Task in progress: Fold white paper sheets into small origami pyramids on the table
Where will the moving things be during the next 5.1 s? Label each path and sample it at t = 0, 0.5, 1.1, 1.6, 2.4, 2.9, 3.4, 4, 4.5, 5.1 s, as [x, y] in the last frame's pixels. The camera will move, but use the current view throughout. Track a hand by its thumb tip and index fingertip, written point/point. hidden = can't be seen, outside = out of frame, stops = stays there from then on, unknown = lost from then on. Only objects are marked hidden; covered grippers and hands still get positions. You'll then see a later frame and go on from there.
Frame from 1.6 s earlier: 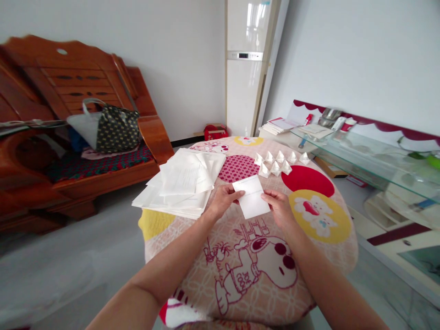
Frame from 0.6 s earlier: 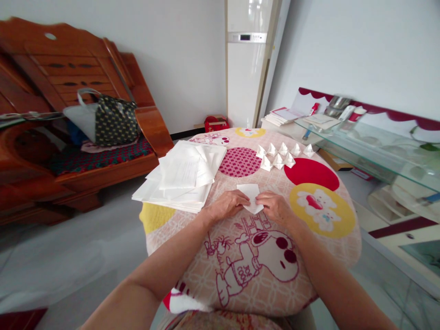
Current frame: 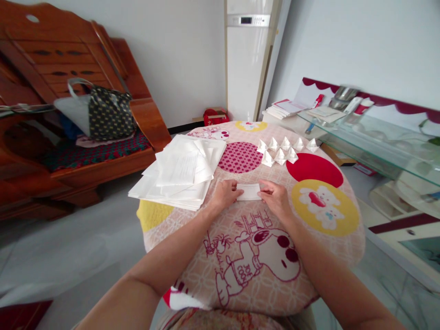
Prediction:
left hand: [240, 191]/[239, 193] [238, 190]/[237, 179] [237, 191]/[238, 178] [237, 190]/[238, 179] [237, 190]/[241, 180] [243, 195]/[253, 195] stops
right hand: [259, 193]/[257, 183] [259, 194]/[254, 194] [258, 193]/[254, 192] [257, 193]/[254, 191] [258, 192]/[255, 194] [258, 193]/[255, 194] [257, 194]/[253, 193] [256, 199]/[253, 190] [263, 190]/[257, 184] [258, 196]/[253, 199]

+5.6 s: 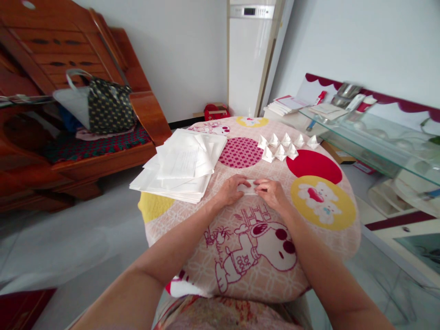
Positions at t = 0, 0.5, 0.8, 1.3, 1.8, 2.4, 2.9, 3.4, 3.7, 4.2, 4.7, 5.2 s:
small white paper square: [250, 188] [248, 187] [249, 187] [248, 187] [250, 188] [253, 189] [249, 186] [249, 180] [247, 181] [246, 183] [249, 178] [248, 179]
left hand: [239, 192]/[249, 187] [231, 191]/[247, 187] [245, 196]/[250, 189] [248, 195]/[247, 196] [246, 178]/[249, 181] [240, 181]/[240, 183] [237, 178]/[237, 179] [242, 173]/[241, 172] [239, 174]/[240, 172] [239, 174]/[240, 174] [241, 165]/[239, 177] [240, 172]/[240, 170]
right hand: [257, 191]/[252, 194] [257, 192]/[253, 194] [257, 191]/[252, 193] [256, 191]/[251, 192] [254, 178]/[255, 184] [257, 179]/[259, 183] [258, 177]/[260, 182] [263, 174]/[259, 172] [261, 178]/[256, 173] [259, 178]/[255, 176] [258, 177]/[259, 184] [255, 178]/[261, 190]

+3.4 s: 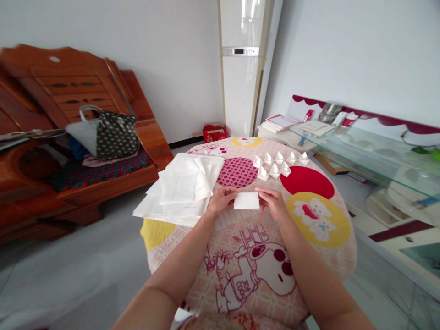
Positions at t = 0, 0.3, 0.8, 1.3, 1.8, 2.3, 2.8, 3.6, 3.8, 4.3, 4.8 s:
left hand: [239, 194]/[239, 193] [237, 195]/[238, 193] [236, 195]/[238, 194] [238, 187]/[237, 198] [237, 193]/[238, 191] [238, 206]/[249, 207] [233, 207]/[243, 209] [242, 202]/[243, 202] stops
right hand: [259, 194]/[255, 192] [257, 198]/[253, 193] [256, 198]/[252, 195] [254, 197]/[256, 203] [252, 198]/[258, 209] [253, 198]/[256, 207] [260, 205]/[257, 197] [256, 211]/[254, 217] [257, 215]/[255, 219] stops

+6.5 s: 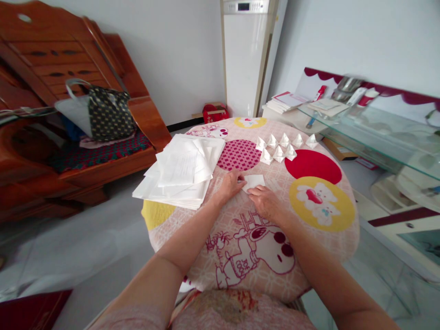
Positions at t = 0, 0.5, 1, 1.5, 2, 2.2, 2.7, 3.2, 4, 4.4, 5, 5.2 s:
left hand: [242, 182]/[243, 182] [241, 180]/[242, 182] [242, 181]/[243, 181] [240, 185]/[243, 177] [232, 180]/[243, 178] [237, 179]/[246, 180] [240, 184]/[247, 185] [239, 184]/[246, 184] [245, 189]/[249, 190] [244, 194]/[250, 197] stops
right hand: [252, 199]/[250, 204] [252, 200]/[250, 205] [254, 200]/[254, 207] [253, 199]/[254, 208] [254, 200]/[255, 208] [253, 200]/[254, 208] [251, 191]/[246, 196] [253, 195]/[249, 202] [261, 193]/[254, 195] [263, 191]/[261, 196] [253, 182]/[254, 188] [252, 181]/[252, 188]

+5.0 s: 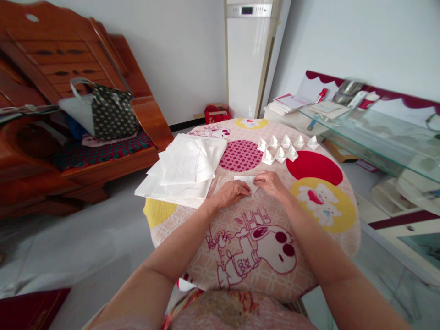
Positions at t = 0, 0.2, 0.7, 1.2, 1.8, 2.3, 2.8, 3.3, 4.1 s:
right hand: [255, 182]/[255, 188] [253, 182]/[253, 188] [253, 181]/[251, 185] [254, 181]/[253, 185] [254, 181]/[253, 185] [260, 180]/[255, 183] [256, 189]/[252, 186] [261, 184]/[258, 182] [262, 182]/[257, 175]

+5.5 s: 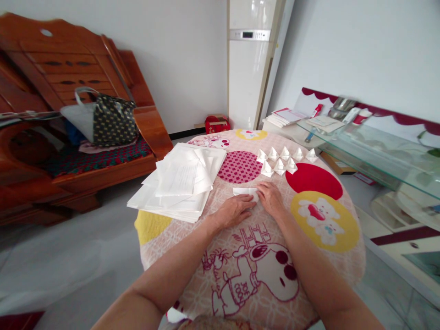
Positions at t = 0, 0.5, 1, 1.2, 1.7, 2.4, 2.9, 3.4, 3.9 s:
right hand: [259, 191]/[253, 190] [260, 191]/[256, 194] [269, 191]/[261, 187] [270, 193]/[261, 187] [264, 193]/[259, 191] [261, 193]/[256, 190] stops

